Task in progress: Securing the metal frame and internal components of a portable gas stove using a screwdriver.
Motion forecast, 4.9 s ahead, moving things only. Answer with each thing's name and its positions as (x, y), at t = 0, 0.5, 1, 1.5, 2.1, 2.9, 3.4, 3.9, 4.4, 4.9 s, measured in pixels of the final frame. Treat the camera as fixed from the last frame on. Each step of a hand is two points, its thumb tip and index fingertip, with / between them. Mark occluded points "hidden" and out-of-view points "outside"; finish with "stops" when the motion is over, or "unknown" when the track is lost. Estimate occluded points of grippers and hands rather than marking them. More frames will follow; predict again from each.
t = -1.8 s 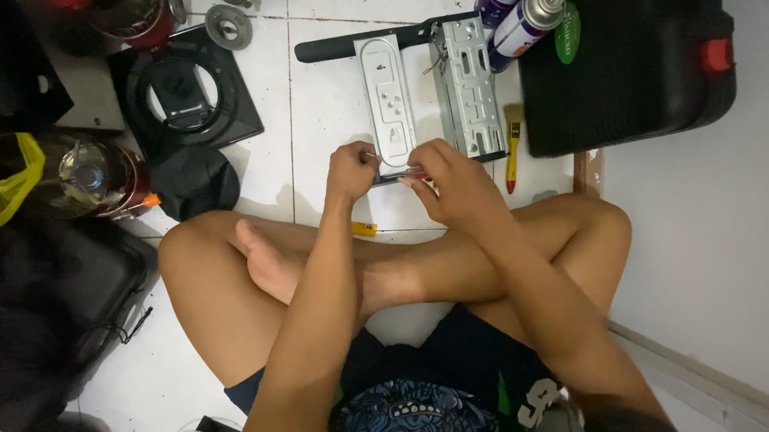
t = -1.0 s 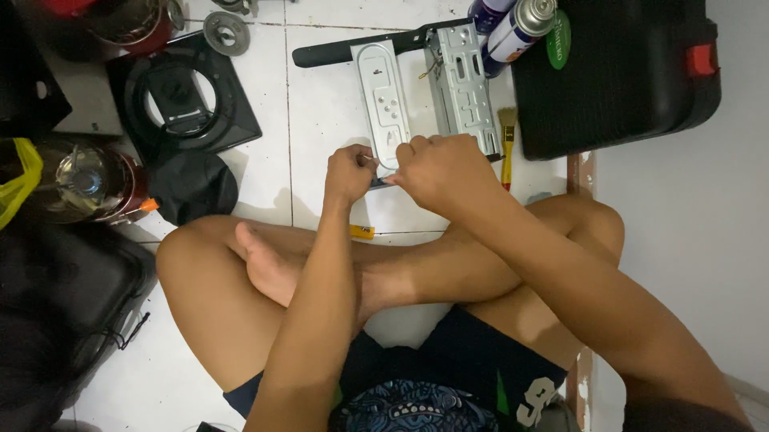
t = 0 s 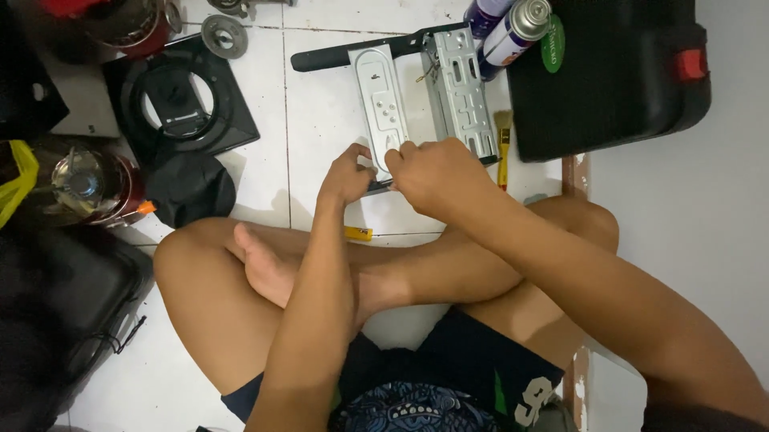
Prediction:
right hand: (399, 173)/(409, 168) (411, 169)/(412, 166) (409, 170)/(404, 166) (426, 182)/(407, 157) (404, 174)/(410, 159) (394, 166)/(402, 163) (406, 167)/(404, 161) (407, 178)/(402, 149) (411, 171)/(421, 173) (396, 168)/(402, 181)

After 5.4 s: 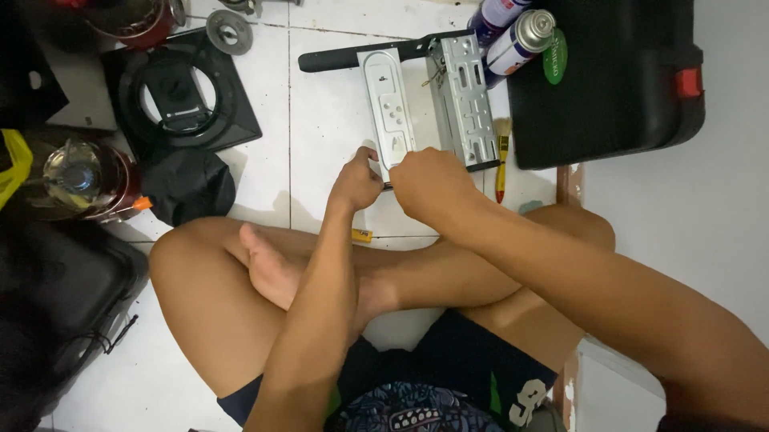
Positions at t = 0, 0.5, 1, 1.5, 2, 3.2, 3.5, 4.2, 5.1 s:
red-handled screwdriver: hidden hidden hidden (436, 168) (476, 177) (475, 165) (474, 166) (432, 168) (426, 169)
left hand: (375, 182)/(374, 163) (383, 181)/(375, 160) (378, 180)/(375, 158) (376, 182)/(371, 157) (356, 169)/(354, 150) (388, 177)/(384, 155) (388, 178)/(386, 159) (391, 176)/(390, 158) (394, 176)/(394, 160)
right hand: (416, 175)/(422, 196) (405, 190)/(400, 177) (411, 173)/(412, 181) (454, 169)/(459, 161) (488, 194)/(483, 172) (484, 161)/(488, 159) (478, 162)/(482, 160) (444, 157)/(459, 170) (442, 170)/(444, 174)

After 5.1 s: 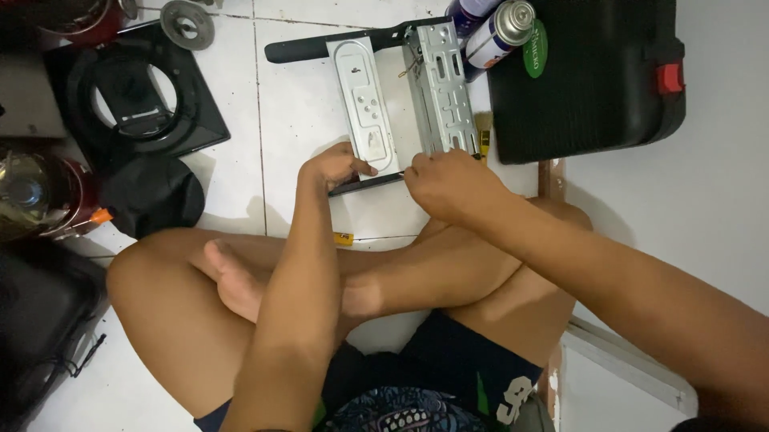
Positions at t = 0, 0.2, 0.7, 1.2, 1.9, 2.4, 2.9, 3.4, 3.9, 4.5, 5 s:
red-handled screwdriver: (406, 174) (414, 177) (414, 173) (411, 175) (416, 176) (407, 178) (415, 178) (418, 176) (457, 162) (465, 165) (475, 158)
left hand: (375, 176)/(375, 158) (375, 176)/(375, 160) (373, 174)/(374, 156) (370, 176)/(372, 157) (374, 179)/(376, 159) (372, 178)/(374, 159) (372, 179)/(372, 160) (373, 178)/(372, 156) (373, 172)/(358, 145) (390, 177)/(337, 129) (379, 171)/(332, 116)
right hand: (423, 175)/(425, 179) (423, 173)/(429, 155) (433, 164)/(436, 163) (434, 173)/(433, 176) (429, 175)/(430, 165) (432, 175)/(431, 178) (432, 166)/(437, 162) (434, 168)/(440, 165) (474, 175)/(479, 165) (475, 182)/(473, 173) (486, 177)/(483, 168)

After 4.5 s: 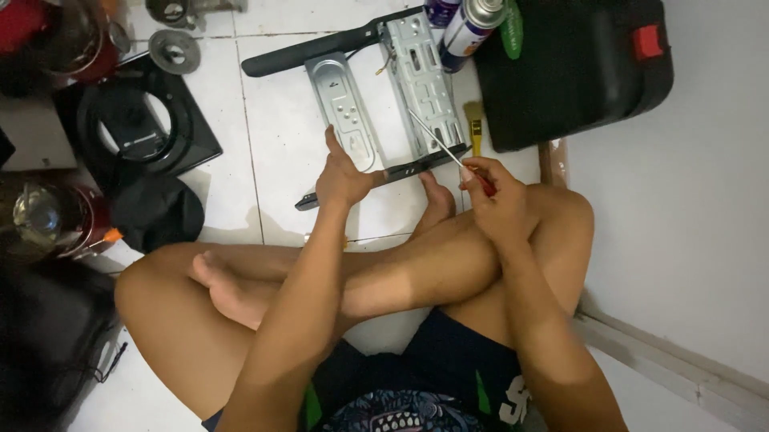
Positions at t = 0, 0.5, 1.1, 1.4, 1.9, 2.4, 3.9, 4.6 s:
metal stove frame with black side rails: (376, 106) (376, 96) (377, 100) (373, 100) (373, 100) (367, 102) (321, 112) (323, 102)
red-handled screwdriver: (453, 156) (462, 148) (482, 137) (486, 137) (455, 166) (447, 159) hidden (382, 84)
left hand: (383, 173)/(329, 129) (371, 167)/(321, 117) (363, 158)/(312, 119) (315, 127)/(271, 97) (273, 46)/(272, 18) (264, 64)/(274, 42) (351, 203)/(340, 212) (340, 225)/(339, 203)
right hand: (464, 172)/(462, 163) (475, 167)/(471, 158) (499, 157)/(493, 150) (498, 155)/(490, 145) (433, 162)/(439, 161) (417, 142)/(438, 159) (363, 42)/(341, 11) (389, 111)/(389, 104)

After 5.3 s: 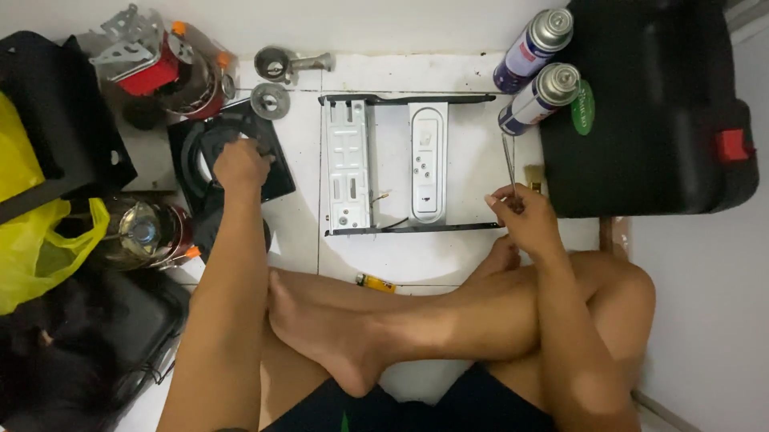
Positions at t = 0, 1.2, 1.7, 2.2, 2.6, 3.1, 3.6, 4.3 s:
red-handled screwdriver: (512, 178) (496, 180) (466, 210) (462, 274) (463, 283) (460, 281) (459, 280) (481, 319)
small screw: hidden hidden hidden (407, 227) (404, 232) (401, 232) (407, 240) (407, 266)
left hand: (262, 159)/(258, 156) (256, 159)/(250, 159) (354, 161)/(363, 151) (399, 228)/(406, 225) (399, 235)/(403, 225) (398, 235)/(398, 223) (404, 242)/(410, 234) (401, 264)/(410, 261)
right hand: (491, 203)/(492, 202) (483, 205)/(483, 206) (472, 243)/(468, 215) (475, 299)/(468, 280) (471, 304)/(466, 290) (470, 303)/(465, 291) (472, 299)/(467, 283) (495, 339)/(497, 326)

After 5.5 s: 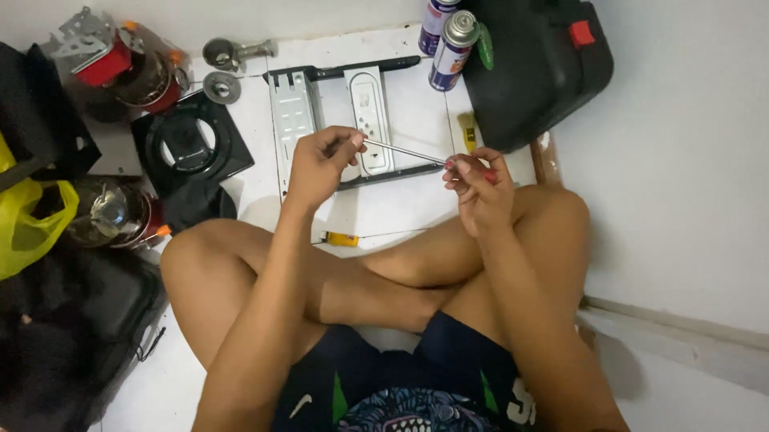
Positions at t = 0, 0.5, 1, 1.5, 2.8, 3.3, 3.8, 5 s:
red-handled screwdriver: (433, 160) (420, 142) (446, 123) (445, 125) (446, 129) (443, 130) (440, 133) (447, 135)
small screw: (363, 139) (358, 134) (380, 121) (380, 125) (381, 132) (379, 134) (374, 138) (383, 142)
left hand: (358, 140)/(363, 138) (358, 141)/(358, 132) (365, 147)/(352, 134) (372, 154)/(365, 147) (369, 172)/(345, 149) (373, 178)/(358, 165) (365, 167)/(353, 146) (377, 178)/(355, 141)
right hand: (463, 165)/(477, 153) (457, 135)/(458, 136) (490, 114)/(490, 118) (486, 112)/(487, 119) (485, 117)/(488, 119) (483, 117)/(485, 120) (479, 119)/(481, 120) (484, 118)/(490, 119)

